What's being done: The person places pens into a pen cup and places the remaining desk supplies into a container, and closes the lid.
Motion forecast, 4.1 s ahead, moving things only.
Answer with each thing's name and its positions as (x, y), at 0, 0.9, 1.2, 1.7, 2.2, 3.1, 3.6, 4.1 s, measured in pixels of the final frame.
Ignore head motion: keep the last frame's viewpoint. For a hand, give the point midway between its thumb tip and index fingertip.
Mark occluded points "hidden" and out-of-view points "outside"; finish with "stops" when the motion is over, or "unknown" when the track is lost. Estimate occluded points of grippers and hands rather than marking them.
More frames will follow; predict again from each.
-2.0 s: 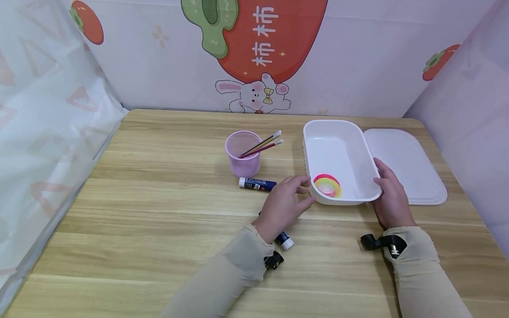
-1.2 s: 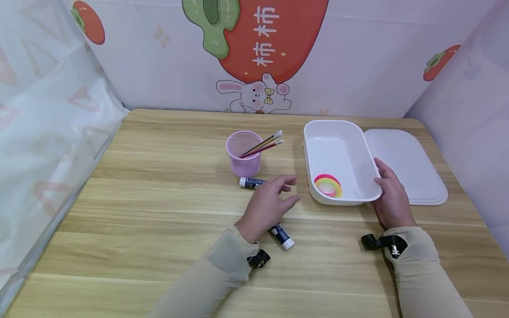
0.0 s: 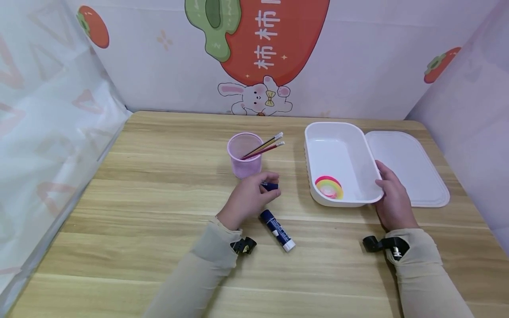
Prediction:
blue glue stick with white end: (265, 186) (265, 186) (265, 186) (265, 186) (259, 186) (262, 186) (265, 182) (279, 179)
left hand: (280, 185) (267, 183) (264, 184) (259, 183) (251, 185) (253, 186) (257, 183) (269, 181)

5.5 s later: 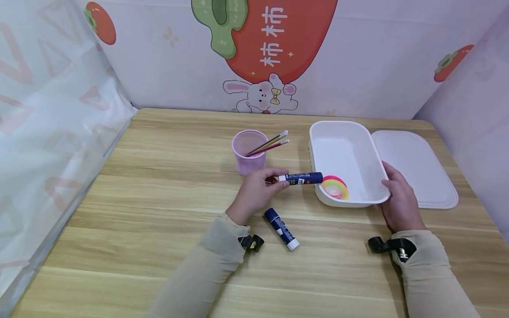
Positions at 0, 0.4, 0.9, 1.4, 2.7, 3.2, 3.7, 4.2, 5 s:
blue glue stick with white end: (301, 178) (303, 177) (311, 175) (320, 174) (332, 177) (331, 183) (330, 181) (330, 170) (330, 170)
left hand: (290, 179) (292, 178) (299, 176) (306, 174) (318, 176) (321, 178) (319, 175) (318, 176) (305, 179)

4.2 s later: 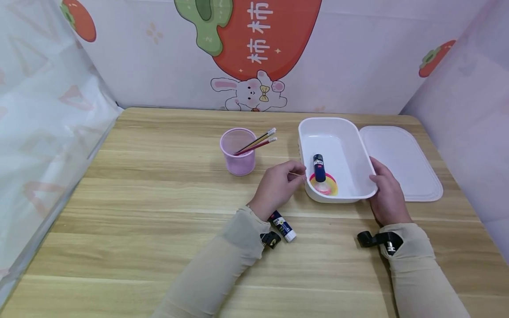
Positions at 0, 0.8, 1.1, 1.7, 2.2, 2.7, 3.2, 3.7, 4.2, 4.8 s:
left hand: (307, 173) (294, 177) (285, 180) (273, 191) (267, 198) (268, 204) (271, 210) (268, 214) (268, 215) (270, 209)

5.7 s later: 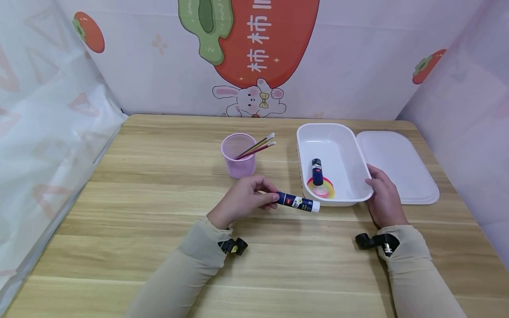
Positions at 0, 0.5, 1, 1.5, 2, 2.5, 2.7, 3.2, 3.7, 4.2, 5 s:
blue glue stick with white end: (297, 202) (307, 198) (312, 187) (319, 186) (326, 187) (331, 189) stops
left hand: (278, 197) (288, 191) (294, 184) (302, 183) (309, 183) (316, 185) (318, 185) (317, 186) (316, 179) (310, 170) (311, 173)

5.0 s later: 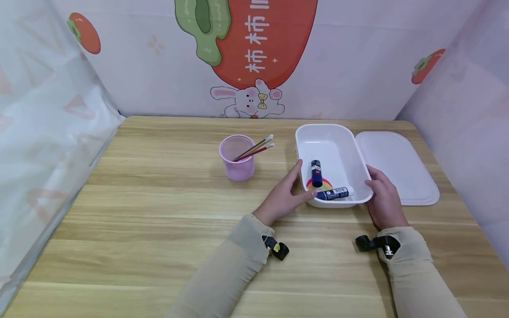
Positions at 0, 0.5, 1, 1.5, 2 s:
right hand: (366, 169) (373, 168) (400, 170) (422, 174) (439, 179)

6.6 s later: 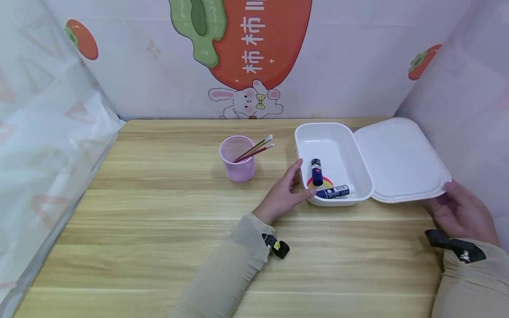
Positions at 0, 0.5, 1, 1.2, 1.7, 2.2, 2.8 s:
white plastic container lid: hidden hidden hidden (403, 147) (385, 146) (364, 149) (343, 154)

